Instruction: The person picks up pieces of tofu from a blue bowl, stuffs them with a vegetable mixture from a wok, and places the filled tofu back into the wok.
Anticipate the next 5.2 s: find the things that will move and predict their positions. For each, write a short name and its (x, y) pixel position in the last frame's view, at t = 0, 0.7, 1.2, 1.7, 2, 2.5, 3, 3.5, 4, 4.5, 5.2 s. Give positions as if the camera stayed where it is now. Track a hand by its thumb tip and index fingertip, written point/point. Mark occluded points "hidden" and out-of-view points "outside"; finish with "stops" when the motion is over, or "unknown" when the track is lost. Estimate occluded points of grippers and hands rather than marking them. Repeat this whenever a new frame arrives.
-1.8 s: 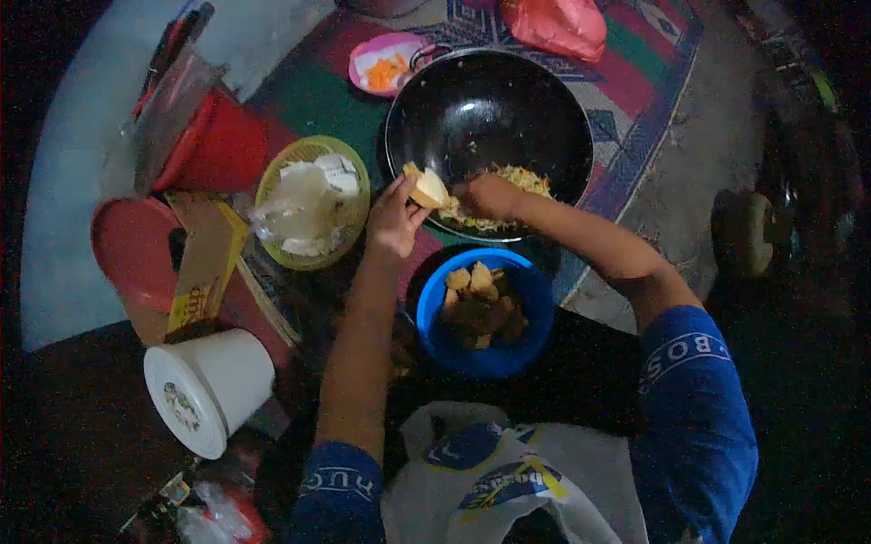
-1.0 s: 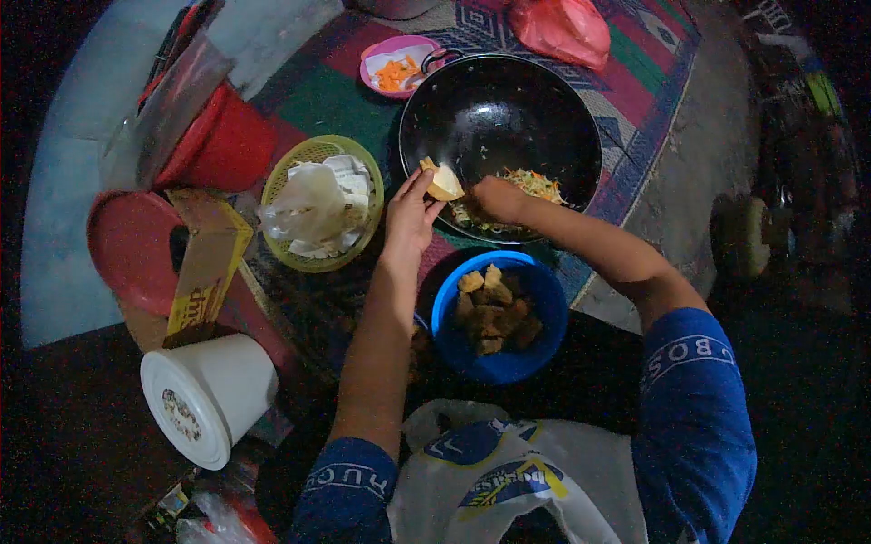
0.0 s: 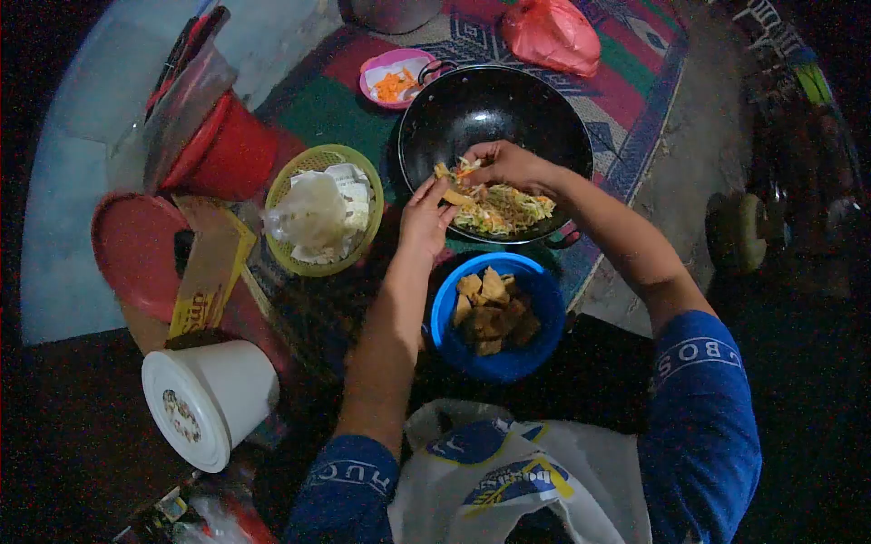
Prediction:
fried tofu piece: (453, 186) (445, 170) (433, 166) (435, 168) (438, 172) (428, 170) (436, 165) (433, 159) (440, 162) (444, 165) (448, 175)
left hand: (444, 180)/(438, 174) (450, 183)/(439, 163) (436, 184)/(423, 161) (439, 178)/(428, 158) (435, 181)/(425, 161) (434, 184)/(425, 160) (434, 178)/(420, 156) (432, 174)/(428, 157) (444, 173)/(436, 154) (437, 171)/(427, 156) (439, 176)/(435, 159)
right hand: (470, 184)/(465, 176) (468, 183)/(462, 161) (459, 191)/(448, 175) (456, 176)/(445, 154) (461, 175)/(455, 162) (454, 183)/(446, 171) (464, 174)/(459, 148) (460, 182)/(450, 166) (460, 169)/(458, 155) (468, 169)/(468, 154) (466, 155)/(463, 146)

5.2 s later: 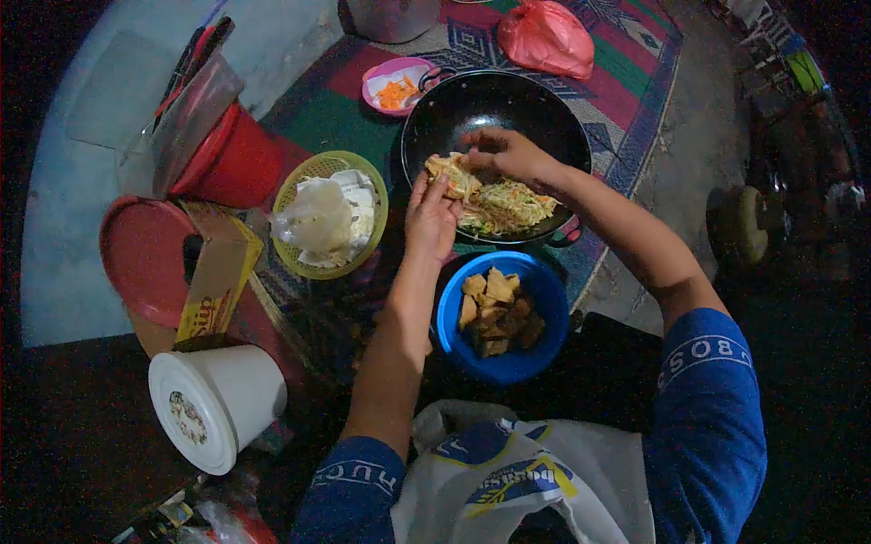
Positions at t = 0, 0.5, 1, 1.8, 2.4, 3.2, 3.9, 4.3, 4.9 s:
fried tofu piece: (449, 175) (453, 175) (452, 171) (444, 187) (467, 181) (455, 158) (480, 123) (482, 123) (496, 144)
left hand: (441, 177)/(436, 160) (443, 176)/(439, 161) (444, 175)/(440, 160) (437, 186)/(432, 172) (464, 182)/(459, 173) (452, 160)/(443, 153) (497, 119)/(483, 109) (598, 145)/(593, 129) (498, 293)/(504, 284)
right hand: (466, 155)/(463, 148) (468, 187)/(455, 164) (475, 179)/(474, 164) (477, 243)/(473, 220) (481, 181)/(483, 165) (470, 135)/(467, 129) (484, 135)/(480, 117) (492, 129)/(493, 105) (519, 130)/(518, 109)

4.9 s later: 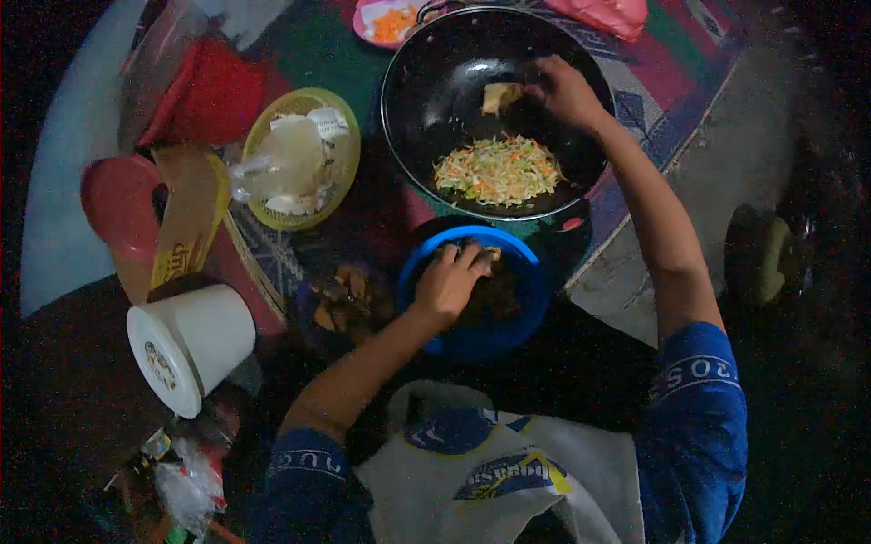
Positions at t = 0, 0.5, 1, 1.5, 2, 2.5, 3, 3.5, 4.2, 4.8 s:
fried tofu piece: (487, 256) (477, 220) (449, 155) (453, 123) (469, 130) (441, 138) (445, 146) (463, 140) (452, 134) (457, 132)
left hand: (470, 273)/(480, 263) (463, 217)/(479, 206) (446, 167)/(444, 140) (444, 119)/(440, 103) (463, 135)/(456, 116) (432, 141)/(426, 123) (437, 145)/(440, 129) (461, 150)/(455, 132) (455, 149)/(451, 127) (455, 148)/(447, 130)
right hand: (533, 86)/(536, 60) (548, 121)/(540, 99) (501, 99)/(489, 77) (480, 100)/(473, 81) (480, 133)/(472, 121) (489, 197)/(469, 177) (495, 180)/(488, 174) (481, 150)/(472, 132) (472, 161)/(462, 122) (483, 154)/(474, 142)

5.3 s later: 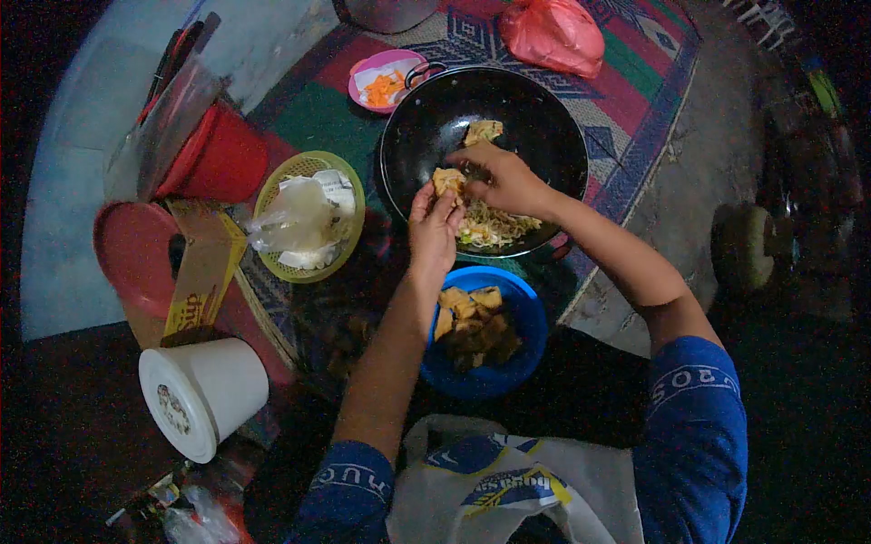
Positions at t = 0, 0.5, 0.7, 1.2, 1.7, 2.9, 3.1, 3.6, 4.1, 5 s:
fried tofu piece: (449, 184) (452, 192) (453, 189) (449, 186) (446, 190) (434, 196) (437, 196) (447, 192) (461, 197) (450, 196)
left hand: (448, 192)/(440, 178) (450, 200)/(444, 182) (444, 195)/(438, 184) (450, 201)/(441, 181) (452, 198)/(444, 185) (439, 201)/(425, 187) (441, 201)/(426, 187) (455, 203)/(443, 188) (463, 206)/(457, 188) (455, 201)/(441, 194)
right hand: (471, 184)/(456, 162) (473, 192)/(466, 180) (469, 204)/(472, 174) (468, 199)/(460, 192) (466, 190)/(463, 184) (490, 209)/(493, 204) (494, 212)/(487, 206) (473, 205)/(458, 196) (470, 202)/(471, 188) (462, 206)/(469, 184)

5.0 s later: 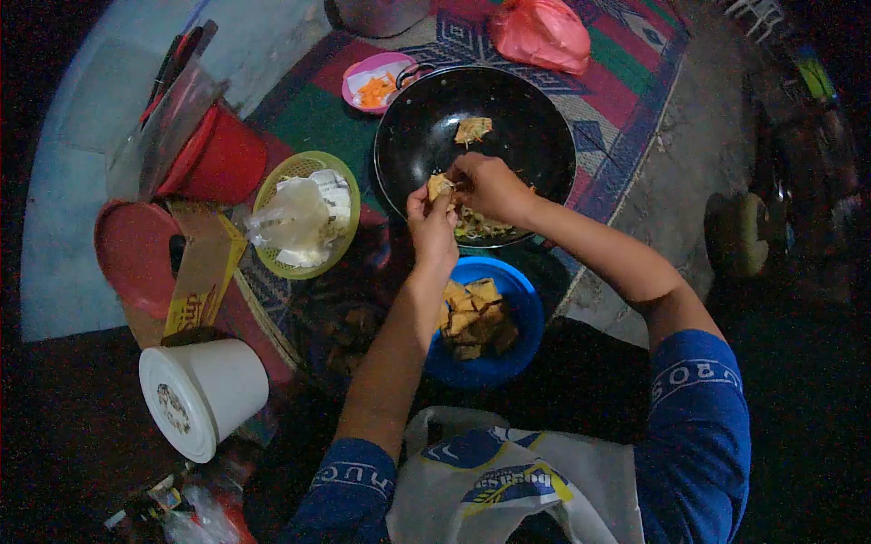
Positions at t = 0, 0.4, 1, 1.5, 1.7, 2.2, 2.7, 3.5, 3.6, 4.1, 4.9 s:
fried tofu piece: (441, 188) (436, 183) (451, 190) (445, 187) (438, 182) (449, 188) (443, 173) (443, 130) (441, 131) (458, 133) (448, 135)
left hand: (446, 193)/(433, 186) (444, 197)/(431, 178) (452, 200)/(445, 181) (449, 197)/(441, 178) (445, 193)/(435, 174) (444, 189)/(436, 177) (444, 167)/(433, 167) (442, 195)/(436, 188) (453, 224)/(449, 217) (471, 300)/(468, 294) (465, 172)/(466, 152)
right hand: (453, 196)/(459, 175) (463, 193)/(454, 187) (461, 195)/(458, 174) (455, 180)/(464, 164) (455, 191)/(452, 182) (449, 175)/(448, 168) (451, 185)/(440, 153) (457, 138)/(448, 113) (453, 138)/(445, 113) (488, 159)/(469, 146) (489, 180)/(497, 140)

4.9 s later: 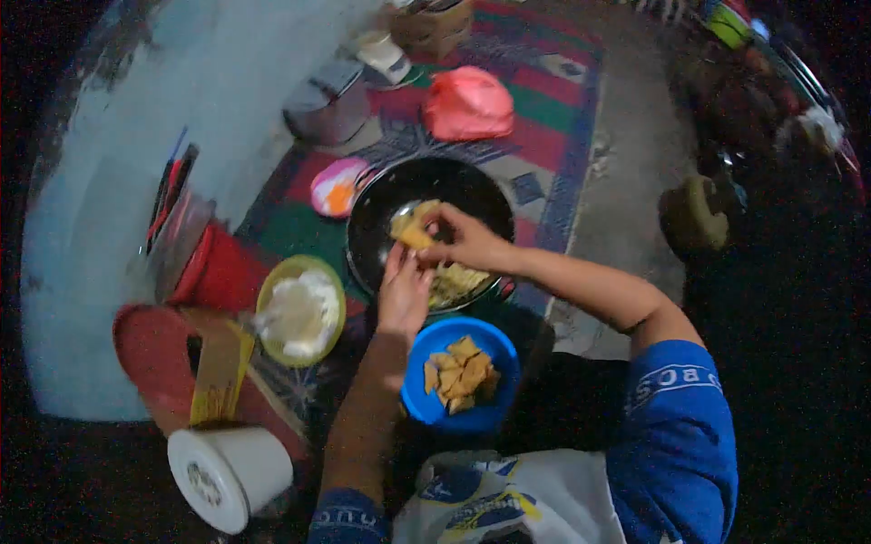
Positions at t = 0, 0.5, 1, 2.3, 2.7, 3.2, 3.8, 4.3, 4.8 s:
fried tofu piece: (415, 235) (414, 258) (413, 269) (401, 275) (396, 279) (405, 281) (406, 278) (412, 274) (399, 269)
left hand: (409, 253)/(409, 237) (418, 265)/(411, 250) (409, 271)/(403, 255) (392, 283)/(390, 268) (387, 283)/(385, 270) (396, 283)/(395, 271) (397, 281)/(393, 267) (409, 278)/(403, 266) (405, 278)/(399, 266)
right hand: (425, 255)/(426, 223) (429, 268)/(417, 255) (419, 268)/(411, 264) (426, 266)/(419, 257) (444, 287)/(440, 279) (456, 284)/(451, 281) (453, 279)/(448, 275) (424, 266)/(419, 262) (419, 281)/(406, 269)

